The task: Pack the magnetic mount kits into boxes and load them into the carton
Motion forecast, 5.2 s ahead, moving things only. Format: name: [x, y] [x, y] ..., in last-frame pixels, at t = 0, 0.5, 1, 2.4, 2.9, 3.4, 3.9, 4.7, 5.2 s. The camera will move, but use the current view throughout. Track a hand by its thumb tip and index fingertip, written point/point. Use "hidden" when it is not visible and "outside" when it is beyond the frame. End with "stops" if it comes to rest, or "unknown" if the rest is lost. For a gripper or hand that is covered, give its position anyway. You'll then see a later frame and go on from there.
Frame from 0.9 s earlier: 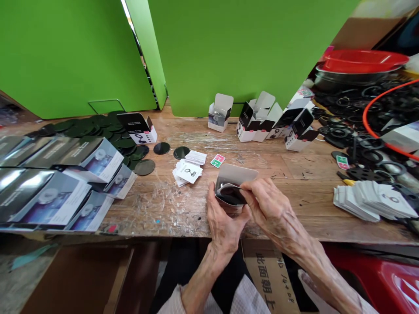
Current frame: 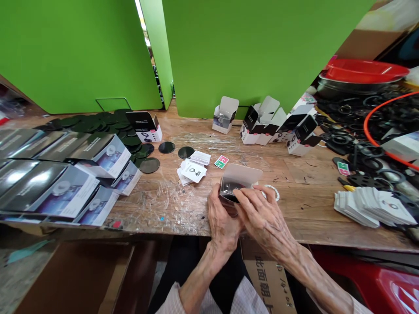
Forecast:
small product box: [237, 188] [237, 190] [243, 188] [235, 198] hidden hidden outside stops
small product box: [225, 116] [225, 116] [225, 116] [225, 116] [225, 116] [225, 116] [221, 116] [256, 174] [256, 174]
black round disc: [186, 153] [186, 153] [186, 153] [186, 153] [186, 153] [186, 153] [186, 153] [183, 152] [164, 176]
left hand: [239, 202]/[218, 185] [237, 209]/[221, 184] [228, 199]/[234, 188] [235, 206]/[236, 197] outside [20, 148]/[8, 132] [191, 135]/[194, 137] [181, 150]/[179, 144] [159, 171]/[159, 172]
right hand: [243, 205]/[232, 196] [244, 211]/[234, 201] [251, 191]/[249, 179] [251, 210]/[245, 195] unknown

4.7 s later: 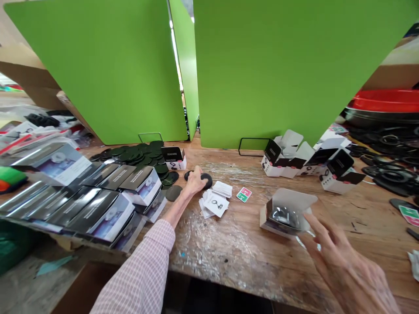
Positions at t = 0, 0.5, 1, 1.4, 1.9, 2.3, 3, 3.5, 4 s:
small product box: [285, 215] [285, 215] [285, 215] [285, 215] [292, 214] [279, 238] [276, 239] [277, 244] [275, 246]
black round disc: [206, 181] [191, 207] [202, 208] [238, 210] [328, 231] [272, 223] hidden hidden hidden
white instruction card: hidden [217, 202] [226, 194] [257, 214] [367, 241] hidden hidden hidden hidden
left hand: [205, 179]/[203, 173] [189, 203]/[186, 203] [198, 207]/[194, 205] [224, 219]/[224, 212] [283, 218]/[274, 199] [264, 224]/[266, 217] [266, 244]/[254, 220] [268, 250]/[265, 227] [261, 244]/[270, 233]
right hand: [299, 240]/[292, 222] [226, 208]/[221, 211] [234, 197]/[230, 200] [255, 215]/[251, 209] [345, 236]/[329, 229] [291, 228]/[276, 224] [312, 249]/[304, 227] [290, 259]/[286, 236] [289, 259]/[281, 236]

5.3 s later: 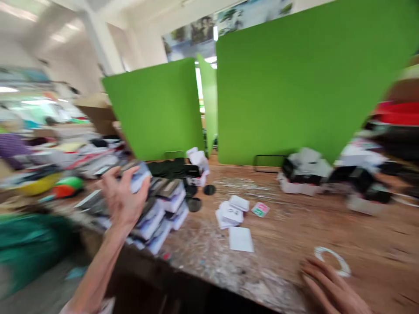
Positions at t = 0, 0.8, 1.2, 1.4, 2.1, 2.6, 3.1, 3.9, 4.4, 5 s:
small product box: [298, 176] [303, 223] [303, 242] stops
small stack of white cards: [240, 203] [240, 203] [240, 203] [240, 203] [248, 185] [245, 181] outside outside stops
black round disc: [193, 205] [193, 205] [193, 205] [193, 205] [193, 205] [193, 205] [193, 205] [193, 205] [195, 204] [203, 211]
left hand: [153, 177]/[144, 170] [244, 241]/[247, 235] [239, 188]/[235, 186] [239, 191]/[234, 187] [242, 201]/[236, 195] unknown
right hand: [312, 283]/[301, 271] [310, 220]/[310, 222] [287, 266]/[275, 248] [254, 244]/[249, 241] [246, 191]/[249, 184] [237, 186]/[250, 176] [408, 256]/outside [288, 299]/[273, 283] [248, 233]/[243, 232] [250, 226]/[247, 228]

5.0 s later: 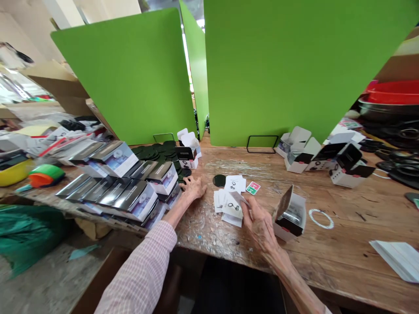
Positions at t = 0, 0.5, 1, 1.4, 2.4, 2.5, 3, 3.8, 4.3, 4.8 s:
small product box: [289, 215] [289, 215] [289, 215] [273, 214] [273, 216] [283, 220] [275, 220] [276, 217] stops
black round disc: [195, 192] [203, 198] [280, 214] [276, 215] [271, 221] [287, 225] [291, 209] [275, 211] hidden hidden
white instruction card: [238, 199] [234, 207] [304, 210] [279, 204] [270, 208] [280, 210] [299, 203] hidden hidden hidden
left hand: [203, 186]/[200, 181] [211, 187]/[203, 188] [259, 214]/[256, 201] [272, 218]/[271, 198] [265, 221]/[266, 194] [268, 223]/[268, 196] [265, 220]/[269, 196] [272, 217]/[268, 201] [272, 218]/[265, 201] [268, 218]/[269, 206]
right hand: [243, 203]/[239, 206] [240, 205]/[239, 204] [301, 218]/[300, 211] [301, 217]/[284, 211] [283, 218]/[275, 206] [283, 220]/[281, 202] [296, 212]/[286, 205] [295, 213]/[282, 209] [283, 218]/[276, 211] [292, 221]/[292, 205]

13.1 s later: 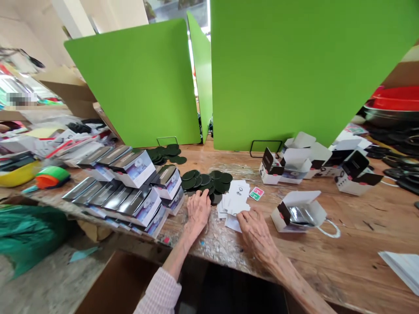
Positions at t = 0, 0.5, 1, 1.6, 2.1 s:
small product box: [298, 214] [298, 214] [298, 214] [298, 214] [291, 223]
black round disc: hidden [210, 194] [224, 202] [319, 202] [285, 215]
black round disc: hidden [200, 192] [208, 201] [214, 205] [214, 205]
white instruction card: [240, 208] [240, 201] [275, 201] [337, 201] hidden
left hand: [205, 196]/[207, 190] [198, 190]/[198, 200] [204, 199]/[205, 201] [260, 209]/[245, 192] [274, 217]/[279, 209]
right hand: [246, 221]/[236, 220] [246, 201]/[245, 207] unknown

